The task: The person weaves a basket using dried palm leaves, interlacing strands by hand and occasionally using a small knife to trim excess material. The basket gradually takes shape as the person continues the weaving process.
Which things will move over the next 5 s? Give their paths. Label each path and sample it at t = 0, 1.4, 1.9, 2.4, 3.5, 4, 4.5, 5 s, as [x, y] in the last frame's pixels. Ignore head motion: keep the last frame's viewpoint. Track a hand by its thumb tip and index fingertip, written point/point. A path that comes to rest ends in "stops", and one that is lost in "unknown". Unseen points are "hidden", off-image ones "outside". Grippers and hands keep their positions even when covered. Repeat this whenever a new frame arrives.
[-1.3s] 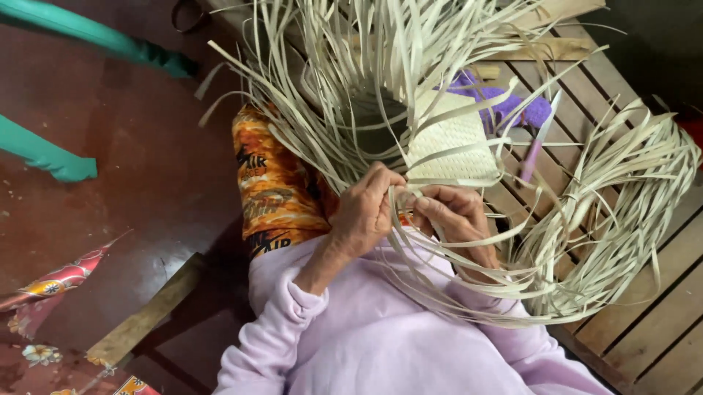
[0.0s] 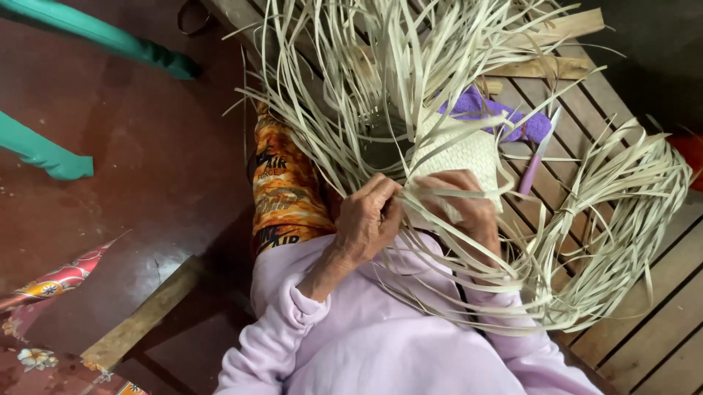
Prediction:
left hand: [395, 201]/[401, 199] [394, 193]/[399, 192] [401, 188]/[398, 193] [405, 177]/[380, 203] [373, 197]/[382, 198] [379, 194]/[388, 195] [388, 195]/[389, 198] [394, 197]/[394, 202]
right hand: [426, 200]/[423, 183] [403, 195]/[404, 184] [431, 224]/[442, 220] [574, 256]/[563, 259] [435, 219]/[426, 215] [390, 208]/[386, 204] [401, 217]/[405, 214] [403, 227]/[412, 224]

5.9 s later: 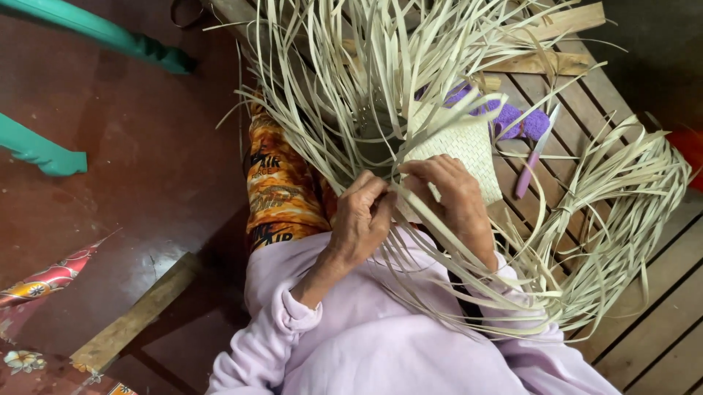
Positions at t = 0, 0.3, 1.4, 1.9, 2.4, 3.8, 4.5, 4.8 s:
partly woven palm leaf basket: [424, 151] [426, 150] [427, 151] [426, 152] [426, 164] [425, 175] [414, 169] [414, 164]
left hand: [392, 192]/[394, 196] [389, 192]/[398, 193] [399, 195]/[404, 197] [403, 195]/[409, 200] [404, 190]/[384, 214] [407, 186]/[404, 184] [292, 153]/[288, 148] [321, 160]/[275, 135]
right hand: [406, 179]/[402, 178] [406, 205]/[406, 196] [408, 187]/[409, 184] [422, 219]/[418, 201] [570, 239]/[513, 221] [670, 266]/[641, 274] [427, 169]/[434, 144] [431, 175]/[438, 149]

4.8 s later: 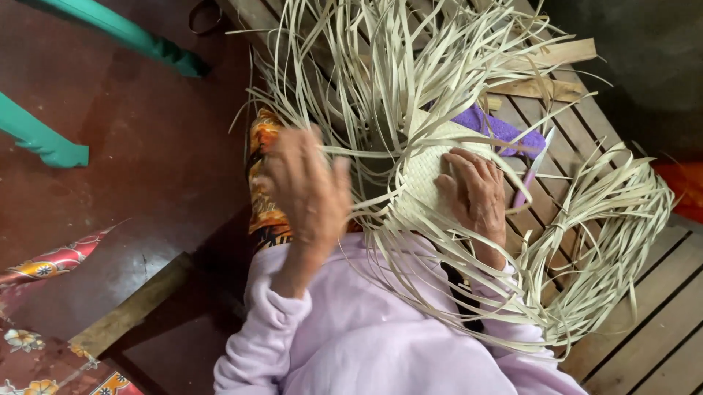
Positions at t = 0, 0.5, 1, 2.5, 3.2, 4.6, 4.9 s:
partly woven palm leaf basket: [423, 170] [428, 172] [430, 170] [436, 165] [431, 162] stops
left hand: [337, 159]/[297, 131] [243, 138]/[205, 123] [394, 202]/[387, 209] [408, 203]/[411, 210] [403, 195]/[411, 194] [407, 196]/[412, 201] [412, 195]/[413, 201]
right hand: [439, 180]/[445, 157] [444, 181]/[448, 159] [446, 187]/[452, 164] [420, 215]/[414, 208] [411, 202]/[415, 191] [420, 192]/[424, 187] [445, 212]/[440, 205]

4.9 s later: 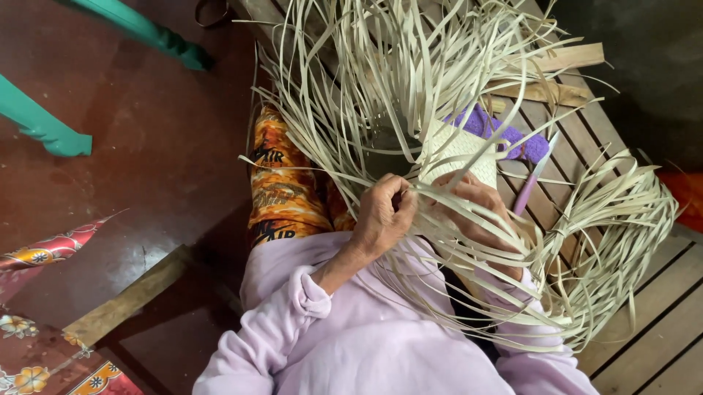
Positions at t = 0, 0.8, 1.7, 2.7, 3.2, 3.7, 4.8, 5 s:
partly woven palm leaf basket: [434, 159] [436, 166] [431, 162] [436, 178] [418, 174] [417, 163] [413, 161] [413, 159]
left hand: [411, 195]/[412, 201] [417, 190]/[416, 201] [411, 186]/[411, 190] [464, 252]/[471, 240] [410, 193]/[413, 191] [383, 188]/[375, 186] [393, 198]/[399, 196] [402, 193]/[402, 197]
right hand: [444, 213]/[439, 206] [440, 197]/[439, 182] [420, 214]/[430, 207] [513, 269]/[506, 262] [658, 287]/[676, 304] [444, 184]/[440, 172] [399, 214]/[396, 212] [403, 212]/[400, 206]

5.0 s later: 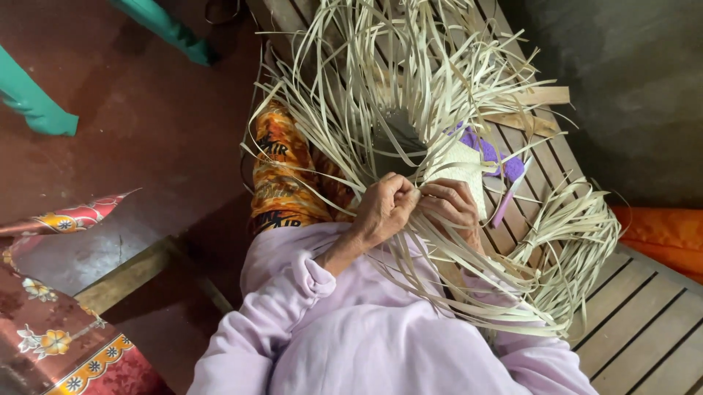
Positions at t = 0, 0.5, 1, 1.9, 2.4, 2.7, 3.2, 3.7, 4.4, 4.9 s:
partly woven palm leaf basket: [428, 162] [443, 156] [442, 151] [447, 152] [446, 149] [446, 149] [447, 151] [457, 154] [447, 150] [454, 157]
left hand: [415, 192]/[413, 196] [429, 189]/[427, 192] [428, 182]/[424, 184] [434, 186]/[436, 183] [431, 182]/[430, 180] [429, 177]/[432, 175] [434, 179]/[429, 184] [429, 176]/[419, 190] [433, 174]/[438, 172] [437, 158]/[425, 176]
right hand: [419, 206]/[416, 202] [442, 182]/[439, 181] [434, 175]/[436, 166] [454, 164]/[453, 167] [454, 162]/[454, 157] [446, 166]/[449, 163] [467, 193]/[451, 187] [686, 184]/[633, 161] [440, 176]/[442, 163] [567, 188]/[560, 190]

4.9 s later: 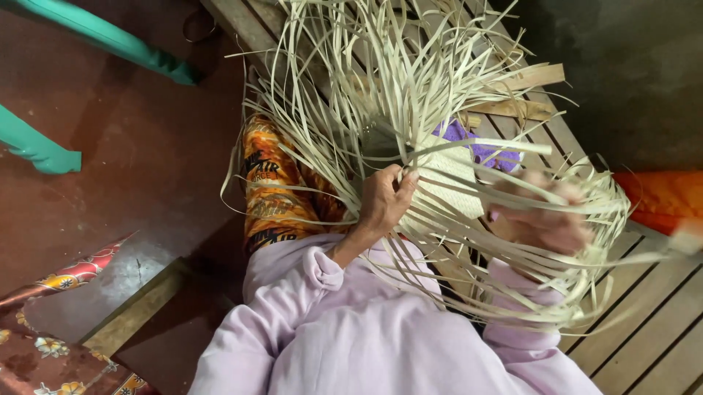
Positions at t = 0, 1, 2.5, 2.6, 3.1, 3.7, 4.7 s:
partly woven palm leaf basket: [426, 176] [422, 173] [416, 159] [417, 159] [424, 155] [428, 157] [426, 151]
left hand: [414, 173]/[405, 191] [398, 173]/[391, 170] [403, 186]/[403, 186] [406, 189]/[408, 188] [409, 188]/[414, 185] [416, 189]/[419, 189] [410, 181]/[415, 183]
right hand: [537, 207]/[528, 210] [536, 226]/[541, 231] [425, 190]/[422, 166] [420, 188]/[416, 164] [427, 193]/[426, 192] [433, 195]/[429, 192] [444, 183]/[423, 171]

